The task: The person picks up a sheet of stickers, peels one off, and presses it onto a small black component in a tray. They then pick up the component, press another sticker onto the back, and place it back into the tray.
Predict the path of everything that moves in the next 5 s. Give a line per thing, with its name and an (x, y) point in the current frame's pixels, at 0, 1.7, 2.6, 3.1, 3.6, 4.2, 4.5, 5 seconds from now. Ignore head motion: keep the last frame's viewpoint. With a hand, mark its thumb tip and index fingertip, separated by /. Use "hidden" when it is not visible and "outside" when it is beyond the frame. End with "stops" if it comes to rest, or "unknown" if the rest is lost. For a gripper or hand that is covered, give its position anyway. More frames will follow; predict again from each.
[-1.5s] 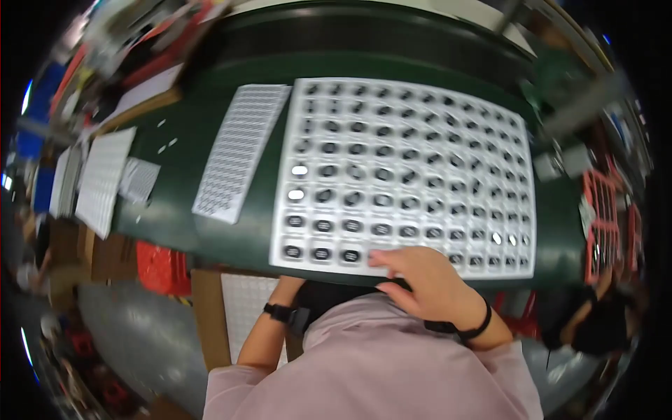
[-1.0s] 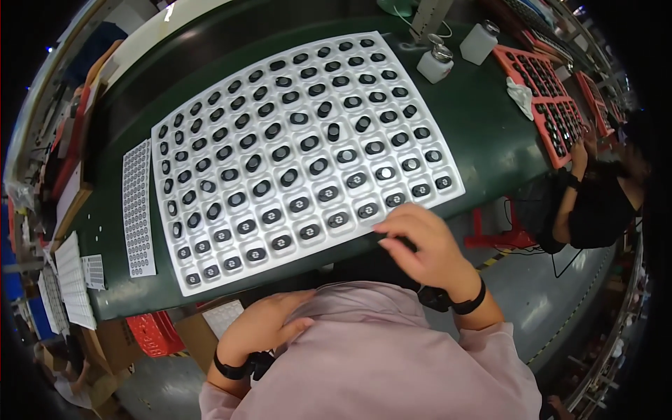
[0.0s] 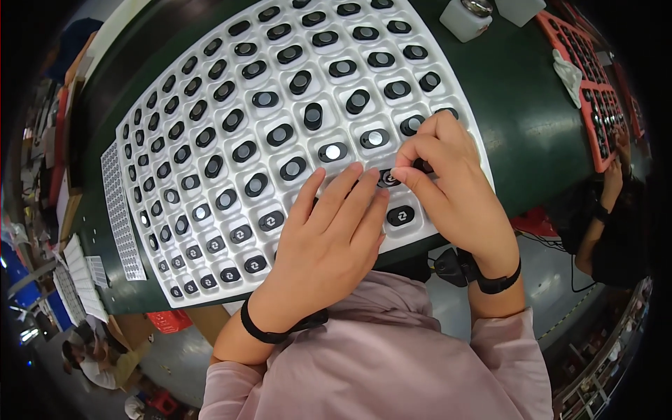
round black logo sticker: (391, 178) (390, 177) (359, 190) (339, 198) hidden hidden hidden hidden
left hand: (367, 236)/(384, 191) (363, 235)/(382, 192) (377, 222)/(385, 186) (246, 268)/(227, 245) (162, 284)/(151, 279) (142, 258)/(128, 261) (145, 253)/(129, 258) (140, 260)/(120, 261)
right hand: (404, 172)/(411, 163) (411, 178)/(420, 170) (435, 195)/(411, 169) (404, 212)/(391, 203) (314, 224)/(293, 221) (301, 229)/(286, 228) (312, 230)/(297, 229) (305, 235)/(292, 236)

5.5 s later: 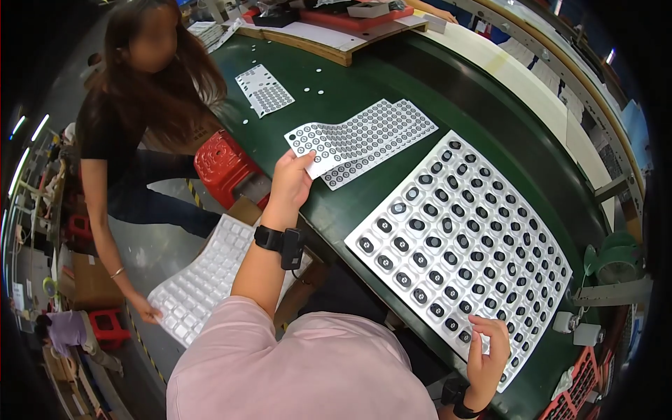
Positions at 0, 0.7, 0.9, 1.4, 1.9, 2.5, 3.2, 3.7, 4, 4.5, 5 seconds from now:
white sheet of round black stickers: (355, 134) (347, 148) (348, 161) (384, 156) (391, 159) (404, 168) (443, 263) (450, 287) (456, 292) (467, 294) (473, 276)
left hand: (312, 152)/(308, 135) (320, 173)/(326, 149) (318, 182)/(324, 157) (307, 188)/(311, 168) (302, 185)/(309, 161) (311, 178)/(319, 164) (358, 210)/(366, 209) (389, 224)/(394, 232) (391, 232)/(392, 236) (412, 229)/(415, 221) (412, 201)/(411, 204)
right hand: (475, 333)/(476, 332) (371, 210)/(356, 202) (367, 173)/(345, 173) (455, 153)/(440, 132) (472, 164)/(458, 140) (495, 181)/(479, 154) (505, 324)/(512, 300) (512, 338)/(511, 332) (512, 340)/(510, 335) (510, 344)/(508, 338) (525, 334)/(524, 328)

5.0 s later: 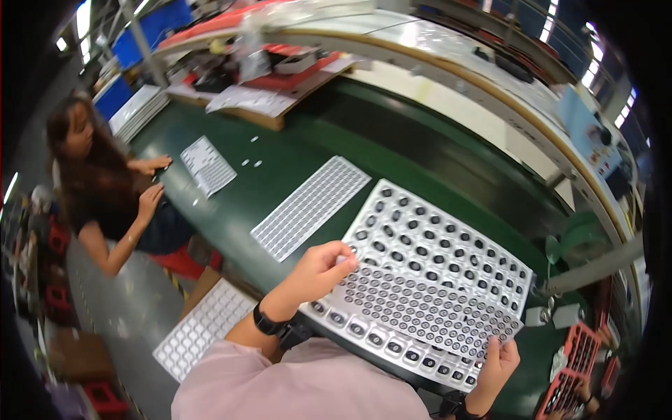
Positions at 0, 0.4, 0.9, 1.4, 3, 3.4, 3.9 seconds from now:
white sheet of round black stickers: (425, 309) (410, 334) (433, 347) (426, 366) (429, 329) (417, 333) (415, 330)
left hand: (352, 261)/(351, 263) (352, 284)/(350, 289) (390, 307)/(386, 308) (373, 324)/(372, 322) (380, 305)/(379, 303) (386, 307)/(383, 304) (387, 313)/(385, 312)
right hand: (491, 344)/(489, 338) (483, 357)/(480, 373) (491, 371)/(490, 369) (490, 394)/(492, 384) (488, 365)/(500, 356) (415, 329)/(425, 321) (395, 323)/(404, 319)

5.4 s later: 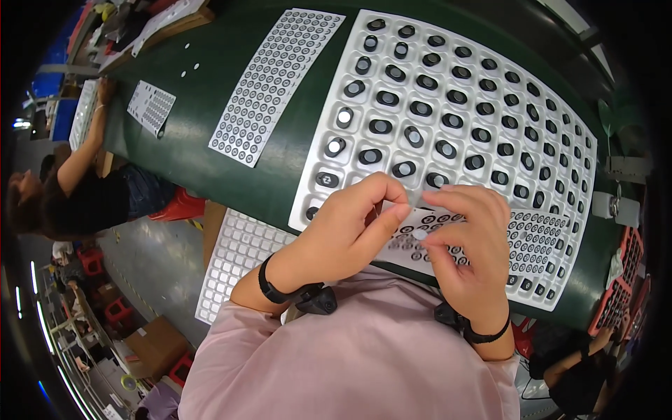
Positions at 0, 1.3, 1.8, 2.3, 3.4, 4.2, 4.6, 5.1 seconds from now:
white sheet of round black stickers: (454, 239) (443, 255) (441, 256) (441, 256) (430, 241) (423, 242) (413, 231) (378, 222)
left hand: (401, 217)/(399, 215) (321, 147)/(339, 144) (326, 157)/(344, 145) (330, 160)/(332, 138) (369, 225)/(369, 216) (352, 202)/(353, 193) (347, 190)/(343, 179) (325, 155)/(329, 142)
right hand: (432, 243)/(436, 241) (452, 237)/(461, 224) (454, 236)/(466, 225) (450, 238)/(460, 225) (492, 223)/(504, 201) (541, 234)/(554, 208) (505, 220)/(516, 198) (372, 166)/(376, 154)

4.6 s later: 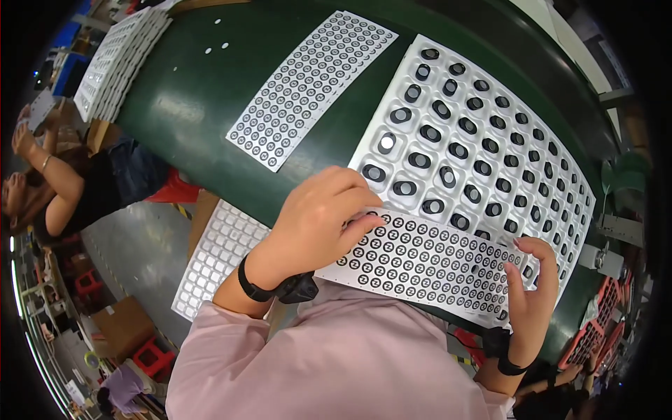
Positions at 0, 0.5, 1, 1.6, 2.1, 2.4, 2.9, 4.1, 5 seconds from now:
white sheet of round black stickers: (430, 265) (420, 253) stops
round black logo sticker: hidden (394, 186) (383, 179) (378, 179) (377, 178) (377, 178) hidden (377, 174) (375, 173)
left hand: (377, 216)/(376, 205) (356, 174)/(364, 162) (355, 175)/(367, 163) (356, 179)/(365, 165) (356, 178)/(363, 166) (357, 178)/(364, 166) (356, 178)/(363, 165) (355, 177)/(363, 167) (366, 176)/(370, 166)
right hand: (509, 264)/(524, 248) (410, 200)/(417, 189) (394, 179)/(400, 175) (391, 175)/(397, 173) (388, 175)/(394, 172) (385, 178)/(391, 175) unknown

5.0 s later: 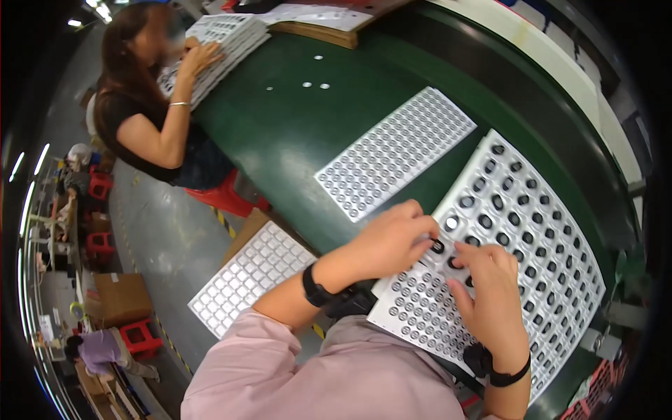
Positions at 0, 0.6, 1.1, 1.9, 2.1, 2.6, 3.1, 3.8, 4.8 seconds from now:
left hand: (427, 244)/(432, 237) (445, 139)/(446, 134) (481, 156)/(480, 155) (450, 219)/(460, 212) (448, 225)/(455, 213) (441, 215)/(455, 207) (443, 218)/(455, 213) stops
right hand: (458, 285)/(461, 252) (520, 179)/(525, 175) (499, 180)/(503, 179) (496, 349)/(498, 346) (489, 350)/(491, 348) (482, 358)/(487, 358) (481, 367)/(487, 367) (527, 293)/(498, 257) (499, 334)/(491, 312)

